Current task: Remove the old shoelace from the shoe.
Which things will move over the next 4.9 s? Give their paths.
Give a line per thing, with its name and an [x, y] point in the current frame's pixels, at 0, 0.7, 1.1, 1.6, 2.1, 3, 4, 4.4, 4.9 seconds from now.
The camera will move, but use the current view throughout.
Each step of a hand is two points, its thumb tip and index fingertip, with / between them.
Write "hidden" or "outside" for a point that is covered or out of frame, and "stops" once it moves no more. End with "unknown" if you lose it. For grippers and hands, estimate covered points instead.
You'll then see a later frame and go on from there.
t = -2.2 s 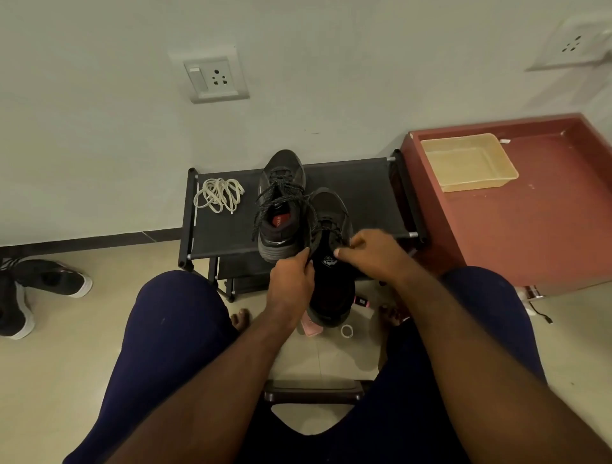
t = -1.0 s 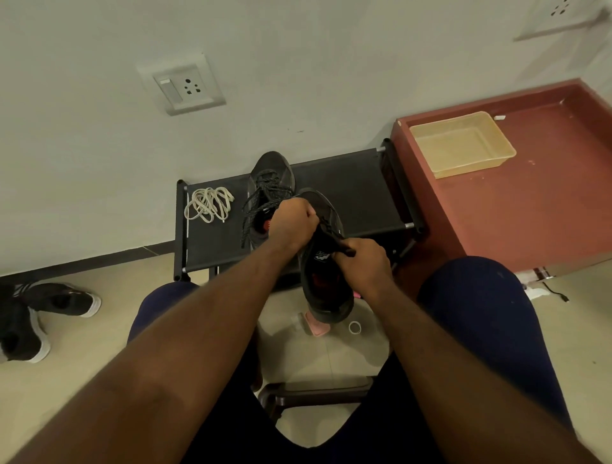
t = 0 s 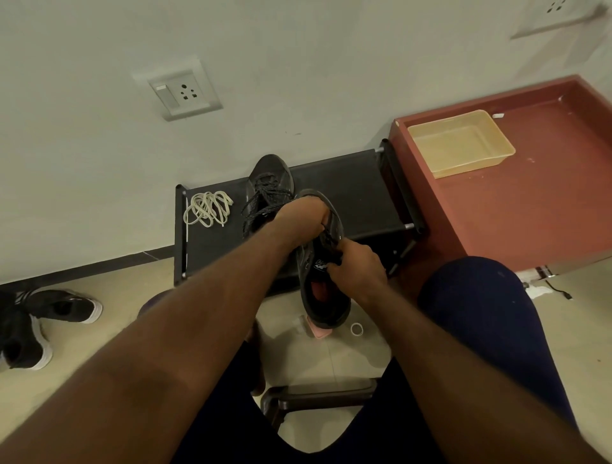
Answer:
left hand: [318, 222]/[319, 223] [325, 227]/[331, 222] [307, 202]/[305, 188] [323, 226]/[331, 207] [325, 228]/[332, 217] [318, 217]/[325, 203] [317, 232]/[328, 220] [316, 226]/[322, 220] [315, 222]/[328, 206]
right hand: [331, 264]/[333, 252] [331, 263]/[332, 252] [329, 264]/[334, 255] [331, 262]/[332, 258] [328, 259]/[331, 255] [329, 263]/[333, 254] [325, 262]/[337, 237] [328, 262]/[341, 247] [327, 258]/[339, 233]

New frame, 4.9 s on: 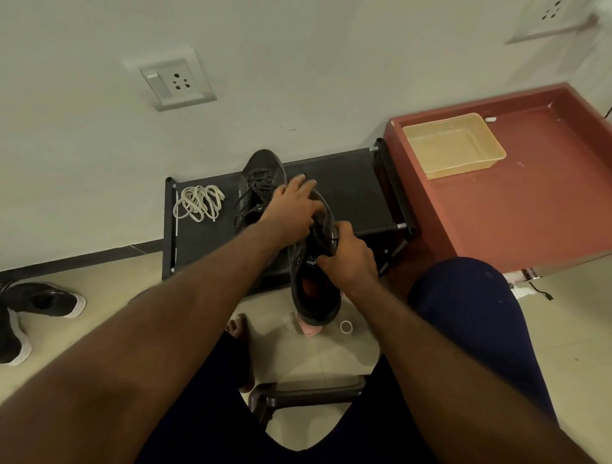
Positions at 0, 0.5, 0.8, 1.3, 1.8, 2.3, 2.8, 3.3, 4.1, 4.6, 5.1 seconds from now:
black sneaker: [313, 259] [312, 259] [313, 260] [309, 272] stops
black shoelace: [315, 225] [298, 192] [306, 220] [306, 220] [296, 226] [302, 233] [316, 223] [301, 234] [303, 237] [305, 229] [303, 230]
left hand: [309, 219]/[322, 204] [268, 171]/[269, 161] [304, 254]/[294, 252] [288, 263]/[289, 253] [288, 263]/[288, 244] [289, 267]/[285, 243] stops
right hand: [320, 256]/[333, 231] [320, 259]/[329, 238] [326, 256]/[326, 255] [314, 255]/[324, 255] [307, 229]/[301, 229] [302, 236]/[304, 225] [334, 210]/[330, 208] [304, 233]/[305, 232] [304, 241]/[307, 239] [308, 217]/[309, 224] [314, 227]/[309, 226]

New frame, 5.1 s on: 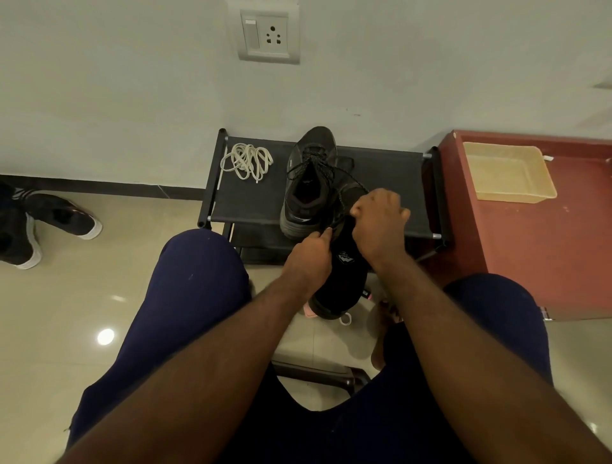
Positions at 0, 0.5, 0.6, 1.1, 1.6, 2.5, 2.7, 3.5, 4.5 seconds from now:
black sneaker: [343, 255] [345, 254] [345, 254] [353, 253] [357, 251] stops
black shoelace: [349, 212] [382, 216] [384, 212] [365, 205] [368, 198] [376, 216] [365, 213] [369, 213] [370, 210]
left hand: [325, 247]/[327, 224] [325, 246]/[325, 225] [325, 246]/[325, 224] [330, 244]/[335, 232] [343, 236]/[340, 218] [369, 206]/[390, 206] [351, 211]/[358, 206] [360, 213]/[373, 207] [362, 204]/[367, 204]
right hand: [362, 212]/[357, 210] [428, 184]/[422, 182] [417, 179]/[413, 176] [362, 228]/[374, 220] [374, 238]/[373, 243] [377, 241]/[375, 233] [376, 243]/[373, 237] [378, 244]/[377, 237] [373, 247]/[376, 237]

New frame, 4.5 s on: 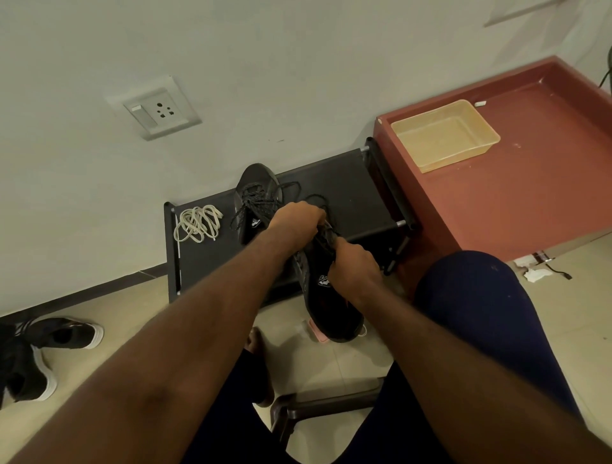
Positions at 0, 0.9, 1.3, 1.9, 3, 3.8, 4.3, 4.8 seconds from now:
black shoelace: [322, 228] [323, 226] [325, 224] [323, 220] [320, 221] [310, 224] [308, 221] [319, 233]
left hand: [312, 226]/[318, 223] [314, 227]/[316, 220] [308, 228]/[316, 223] [317, 222]/[321, 208] [316, 211]/[307, 207] [299, 203]/[296, 184] [287, 191]/[284, 184] [312, 226]/[326, 219]

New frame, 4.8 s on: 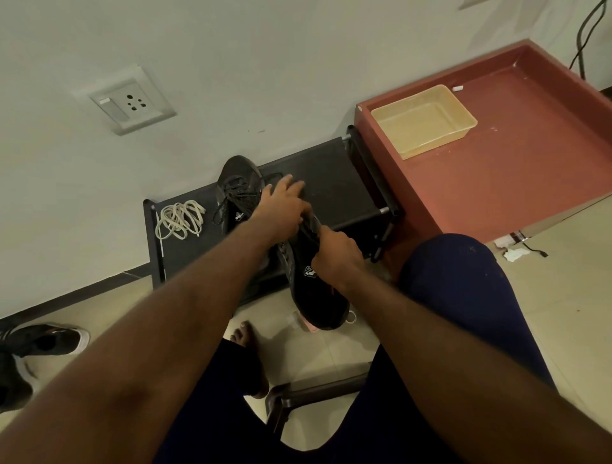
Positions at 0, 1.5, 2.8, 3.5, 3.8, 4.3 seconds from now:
black sneaker: [309, 266] [298, 275] stops
black shoelace: [304, 223] [282, 227] [273, 217] stops
left hand: [297, 217]/[310, 209] [279, 279]/[269, 243] [280, 276]/[275, 239] [285, 276]/[278, 249] stops
right hand: [317, 257]/[318, 244] [289, 238]/[289, 221] [282, 229]/[280, 227] [282, 229]/[270, 211] [285, 213]/[288, 219] [278, 223]/[282, 227]

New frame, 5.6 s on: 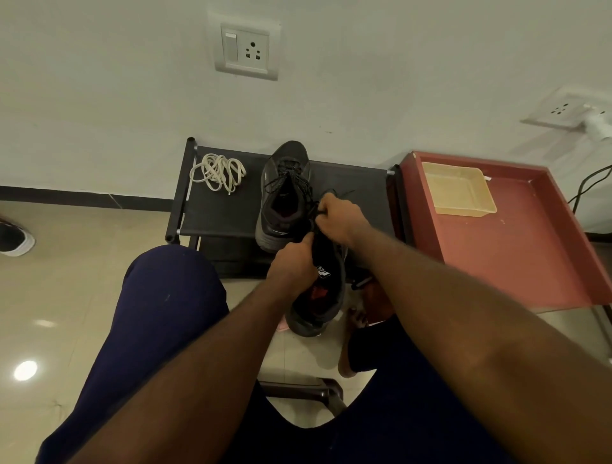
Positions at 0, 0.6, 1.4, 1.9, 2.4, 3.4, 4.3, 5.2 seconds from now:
left hand: [315, 260]/[315, 235] [312, 261]/[315, 234] [312, 262]/[314, 235] [313, 263]/[315, 236] [312, 262]/[315, 235] [314, 260]/[315, 236] [311, 263]/[305, 243] [313, 260]/[309, 249]
right hand: [321, 216]/[323, 212] [323, 215]/[325, 206] [318, 226]/[314, 213] [324, 221]/[324, 214] [322, 213]/[324, 214] [323, 210]/[324, 216] [329, 216]/[327, 219] [315, 225]/[309, 207]

